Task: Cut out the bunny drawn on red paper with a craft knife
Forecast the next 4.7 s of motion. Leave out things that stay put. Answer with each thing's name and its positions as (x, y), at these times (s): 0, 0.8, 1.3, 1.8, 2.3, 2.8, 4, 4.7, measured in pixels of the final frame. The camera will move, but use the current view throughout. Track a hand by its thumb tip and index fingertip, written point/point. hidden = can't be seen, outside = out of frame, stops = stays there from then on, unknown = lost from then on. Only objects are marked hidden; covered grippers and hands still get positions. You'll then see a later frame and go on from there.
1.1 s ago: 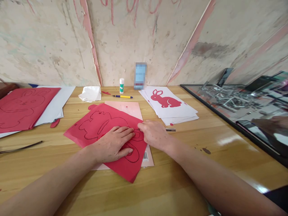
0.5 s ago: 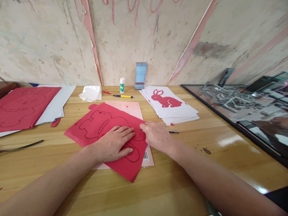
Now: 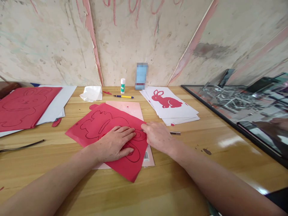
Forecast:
red paper sheet with bunny outline: (110, 133) (110, 133) (110, 133) (112, 133) (112, 133) (112, 133) (120, 146) (119, 119)
slim metal craft knife: (171, 133) (173, 134) (174, 135) (150, 124) (150, 122) (151, 122) (160, 120) (161, 109)
right hand: (149, 133)/(145, 133) (150, 134)/(147, 134) (150, 134)/(147, 134) (145, 128)/(146, 120) (145, 129)/(147, 127) (145, 129)/(147, 127) (155, 127)/(151, 126) (154, 111)/(154, 106)

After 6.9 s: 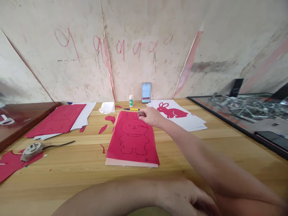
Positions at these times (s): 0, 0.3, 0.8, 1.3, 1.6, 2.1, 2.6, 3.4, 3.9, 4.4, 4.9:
red paper sheet with bunny outline: (133, 136) (133, 136) (133, 136) (136, 135) (135, 135) (135, 135) (135, 136) (134, 137) (134, 139) (131, 141) (129, 142)
slim metal craft knife: (142, 114) (145, 122) (143, 124) (147, 123) (165, 120) (152, 122) (154, 122) (151, 115) (150, 115) (151, 117) (159, 122)
left hand: outside (184, 187)/(192, 190) (143, 147)/(148, 148) (132, 139)/(136, 136) (126, 134)/(130, 131) (123, 132)/(122, 127) (119, 132)/(118, 123) (116, 133)/(121, 125) (126, 138)/(129, 136) (127, 140)/(130, 138) (128, 140)/(132, 139)
right hand: (140, 116)/(140, 118) (143, 125)/(143, 125) (142, 126)/(142, 126) (147, 125)/(147, 126) (161, 124)/(164, 124) (149, 126)/(149, 122) (149, 125)/(151, 122) (147, 118)/(148, 116) (147, 117)/(148, 115) (149, 120)/(151, 121) (157, 125)/(159, 124)

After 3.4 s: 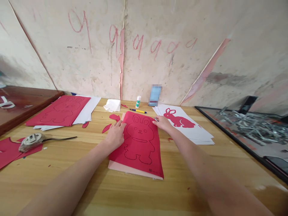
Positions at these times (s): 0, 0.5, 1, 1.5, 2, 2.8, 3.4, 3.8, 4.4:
red paper sheet with bunny outline: (138, 141) (138, 143) (135, 145) (133, 146) stops
slim metal craft knife: (157, 120) (156, 119) (157, 122) (167, 129) (148, 124) (148, 120) (147, 118) (145, 117) (145, 117)
left hand: (121, 134)/(126, 126) (130, 141)/(134, 139) (131, 143)/(135, 142) (133, 144)/(136, 142) (132, 146)/(137, 139) stops
right hand: (153, 122)/(154, 120) (152, 121)/(154, 119) (154, 125)/(156, 126) (163, 132)/(166, 131) (139, 128)/(139, 130) (140, 128)/(137, 132) (141, 128)/(137, 132) (138, 127)/(137, 132) (136, 127)/(137, 131)

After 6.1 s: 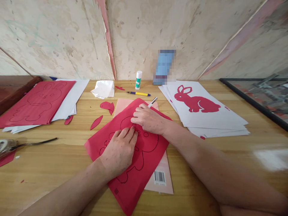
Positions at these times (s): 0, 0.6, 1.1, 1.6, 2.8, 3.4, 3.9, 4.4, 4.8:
slim metal craft knife: (150, 105) (153, 106) (160, 114) (161, 115) (167, 122) (170, 129) stops
left hand: (131, 144)/(137, 133) (130, 144)/(137, 133) (132, 143)/(138, 132) (132, 144)/(138, 133) (132, 145)/(136, 133) (133, 146)/(136, 136) (133, 146)/(136, 135) (133, 145)/(136, 134) (131, 140)/(135, 139)
right hand: (139, 119)/(137, 125) (139, 119)/(138, 124) (139, 123)/(138, 125) (139, 124)/(138, 126) (141, 126)/(141, 127) (142, 127)/(141, 129) (143, 127)/(142, 129) (144, 127)/(143, 128) (142, 125)/(140, 128)

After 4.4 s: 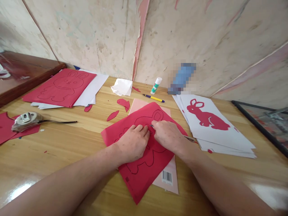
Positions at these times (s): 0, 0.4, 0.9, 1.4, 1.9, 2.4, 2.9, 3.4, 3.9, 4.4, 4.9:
slim metal craft knife: (185, 137) (184, 136) (182, 138) (182, 138) (182, 139) (182, 139) (182, 137) (180, 137) (181, 135) (180, 126) (177, 120)
left hand: (145, 142)/(148, 133) (145, 137)/(148, 137) stops

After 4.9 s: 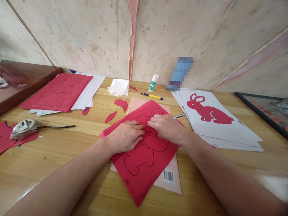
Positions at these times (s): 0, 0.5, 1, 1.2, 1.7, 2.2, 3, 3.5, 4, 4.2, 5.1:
slim metal craft knife: (176, 117) (174, 113) (173, 112) (173, 110) (168, 109) (169, 109) (178, 115) (193, 126) (192, 128) (192, 126) (187, 124)
left hand: (143, 137)/(145, 138) (144, 136)/(146, 137) (144, 136)/(147, 135) (143, 136)/(149, 135) (142, 136)/(150, 134) (143, 136)/(150, 133) (151, 151)/(153, 147) (148, 152)/(156, 148) (150, 151)/(158, 147) (151, 150)/(159, 146) (152, 150)/(159, 146)
right hand: (156, 127)/(152, 130) (157, 125)/(152, 128) (159, 124)/(153, 128) (157, 122)/(153, 127) (156, 121)/(153, 128) (158, 121)/(154, 127) (151, 114)/(146, 117) (162, 124)/(157, 126) (164, 129)/(160, 132) (167, 132)/(161, 134) (163, 132)/(158, 134)

